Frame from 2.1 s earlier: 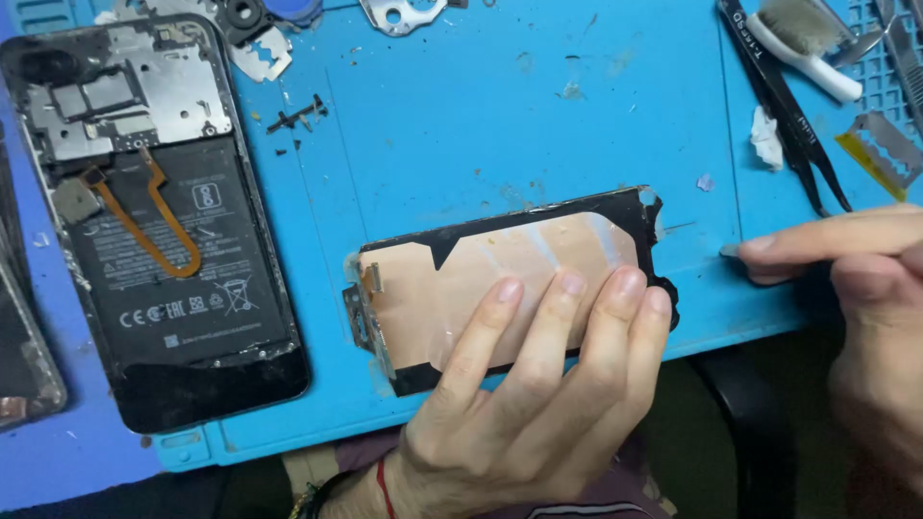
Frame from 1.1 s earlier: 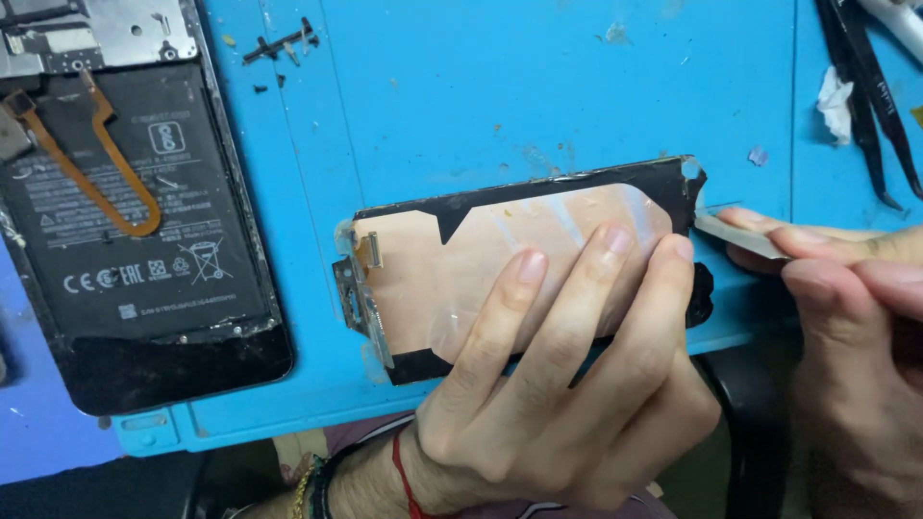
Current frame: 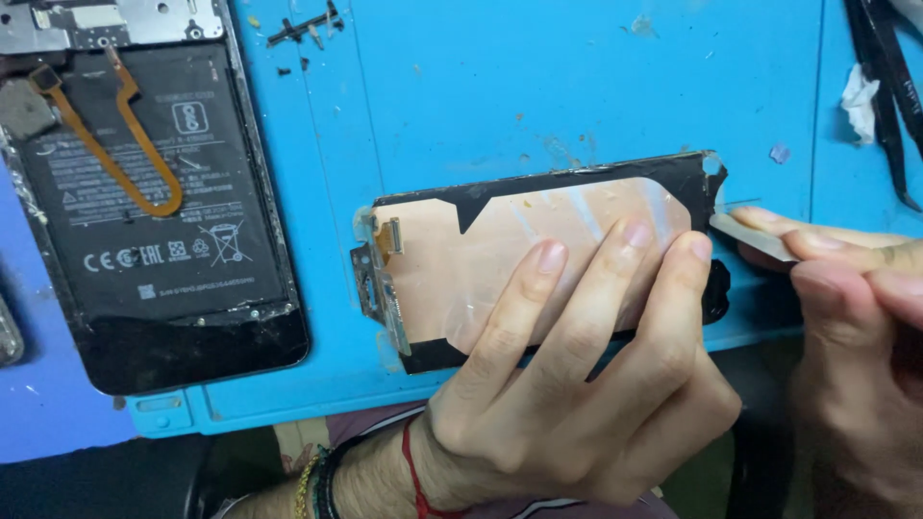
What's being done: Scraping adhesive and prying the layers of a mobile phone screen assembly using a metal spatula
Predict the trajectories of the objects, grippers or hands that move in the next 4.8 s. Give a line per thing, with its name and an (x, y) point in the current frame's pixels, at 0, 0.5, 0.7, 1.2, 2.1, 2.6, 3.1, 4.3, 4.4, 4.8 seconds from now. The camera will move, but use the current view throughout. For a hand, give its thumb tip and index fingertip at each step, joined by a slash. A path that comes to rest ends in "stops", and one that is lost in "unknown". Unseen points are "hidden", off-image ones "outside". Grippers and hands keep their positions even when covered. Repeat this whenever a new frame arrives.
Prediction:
metal spatula: (785, 252) (782, 250) (785, 252) (783, 250) (783, 241) (784, 234) (783, 234) (769, 226) (773, 242) (771, 217)
left hand: (704, 337)/(682, 328) (710, 335)/(686, 332) (708, 333)/(685, 330) (711, 333)/(686, 335) (719, 318)/(686, 325) (710, 328)/(686, 322) (716, 325)/(686, 325) (723, 324)/(692, 322) (724, 331)/(689, 326) (731, 313)/(704, 315)
right hand: (831, 269)/(872, 271) (820, 271)/(877, 267) (823, 272)/(880, 268) (823, 271)/(881, 271) (826, 236)/(808, 267) (825, 238)/(851, 266) (818, 240)/(866, 258) (802, 226)/(864, 249) (816, 239)/(867, 262) (810, 216)/(813, 245)

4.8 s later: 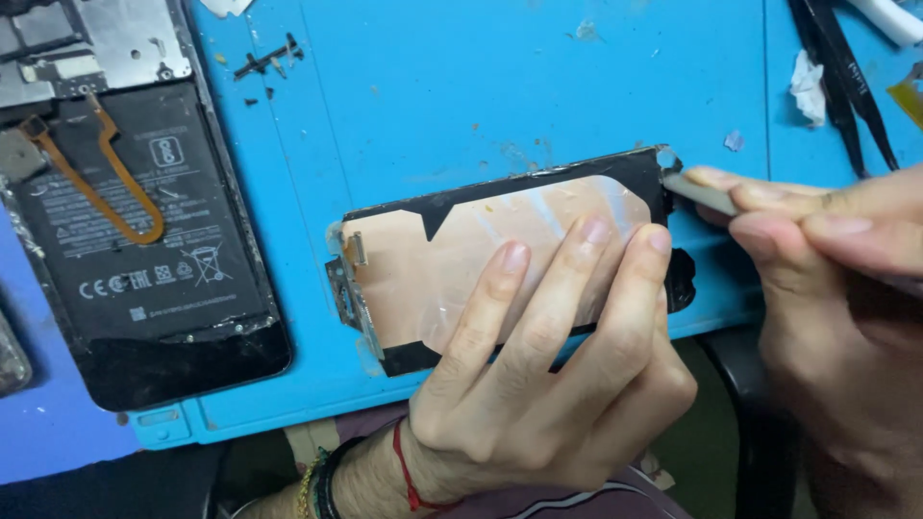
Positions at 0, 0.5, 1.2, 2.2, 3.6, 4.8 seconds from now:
metal spatula: (728, 206) (729, 219) (732, 220) (729, 216) (725, 228) (732, 239)
left hand: (663, 305)/(648, 307) (655, 317)/(643, 316) (662, 316)/(644, 315) (658, 327)/(641, 319) (659, 318)/(640, 313) (664, 302)/(647, 318)
right hand: (764, 203)/(770, 231) (765, 225)/(834, 240) (757, 221)/(817, 238) (755, 201)/(760, 233) (743, 224)/(756, 237) (753, 231)/(761, 247)

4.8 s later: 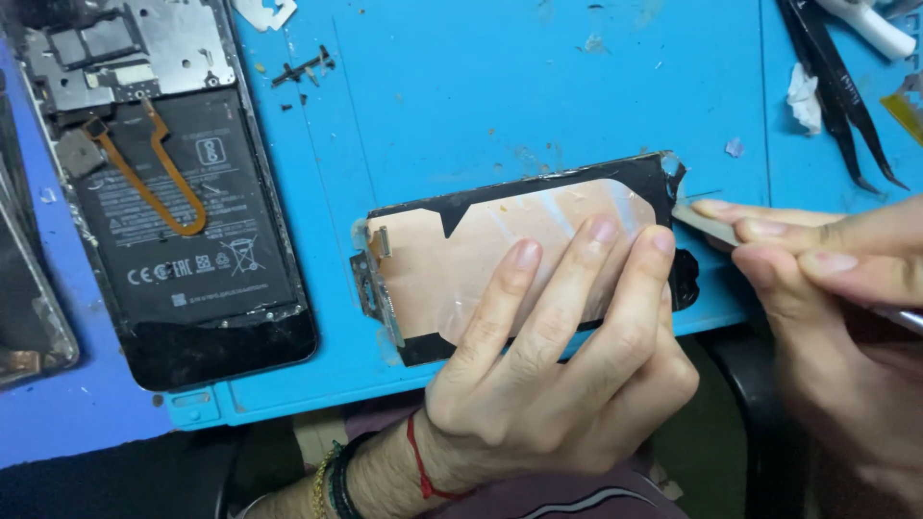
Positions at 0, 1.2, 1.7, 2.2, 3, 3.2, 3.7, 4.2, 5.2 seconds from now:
metal spatula: (736, 238) (812, 244) (857, 434) (777, 358) (753, 480) (761, 474) outside (889, 311) hidden
left hand: (667, 290)/(651, 307) (668, 278)/(672, 276) (675, 456)/(640, 466) outside/(627, 470) (668, 509)/(732, 489) (674, 494)/(711, 491) (645, 453)/(667, 449) (693, 430)/(700, 408) (659, 282)/(652, 238)
right hand: (755, 230)/(763, 245) (854, 243)/(832, 248) (889, 439)/(832, 404) (757, 496)/(705, 406) outside outside outside (922, 260)/outside unknown

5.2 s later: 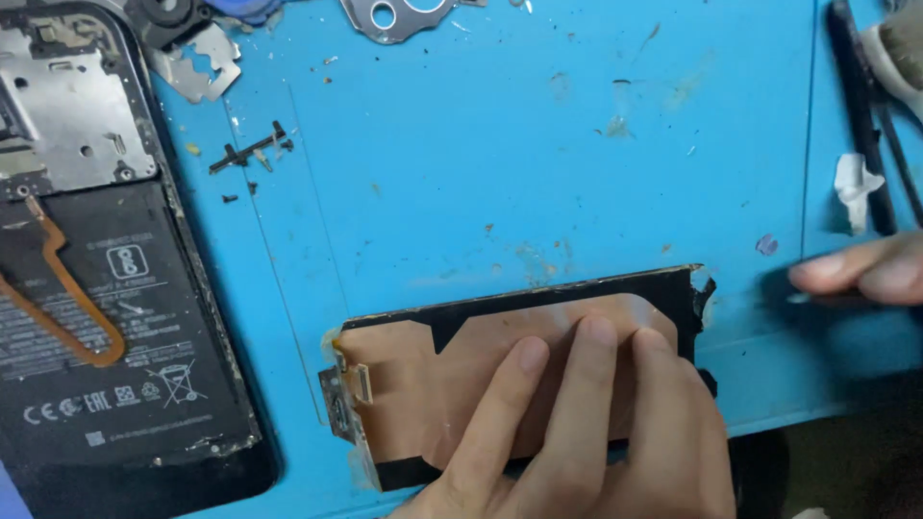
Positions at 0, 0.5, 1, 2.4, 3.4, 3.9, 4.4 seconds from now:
metal spatula: hidden hidden (812, 308) (784, 323) (782, 304) (776, 293) hidden
copper-backed phone screen assembly: (522, 375) (516, 395) (521, 389) (522, 405) (519, 409) (516, 405) (512, 435)
left hand: (687, 422)/(683, 376) (685, 390)/(675, 402) (707, 411)/(664, 420) (695, 414)/(670, 431) (702, 441)/(667, 451) (700, 447)/(663, 448) (695, 424)/(661, 449)

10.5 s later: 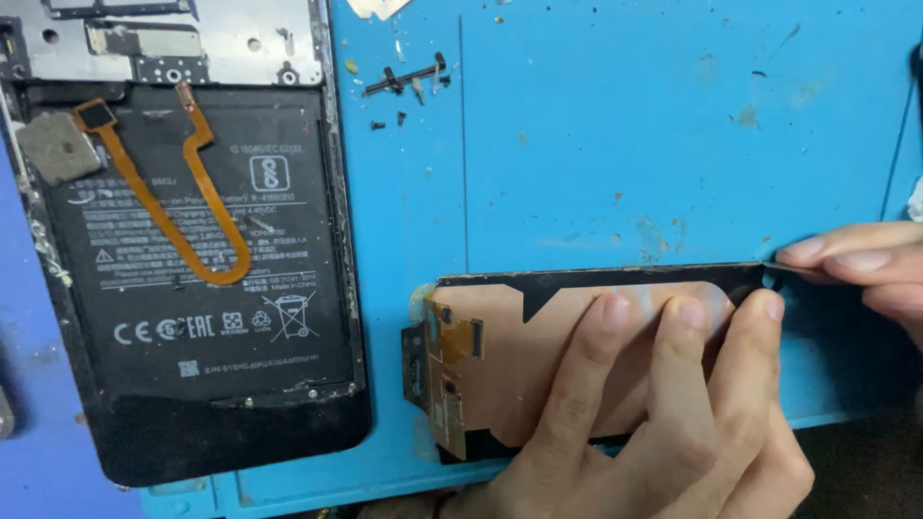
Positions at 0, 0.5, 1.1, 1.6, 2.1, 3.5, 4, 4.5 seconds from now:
left hand: (769, 392)/(740, 387) (770, 394)/(732, 391) (772, 396)/(727, 394) (770, 403)/(738, 388) (779, 398)/(743, 392) (789, 393)/(751, 387) (774, 392)/(747, 387) (792, 405)/(750, 399)

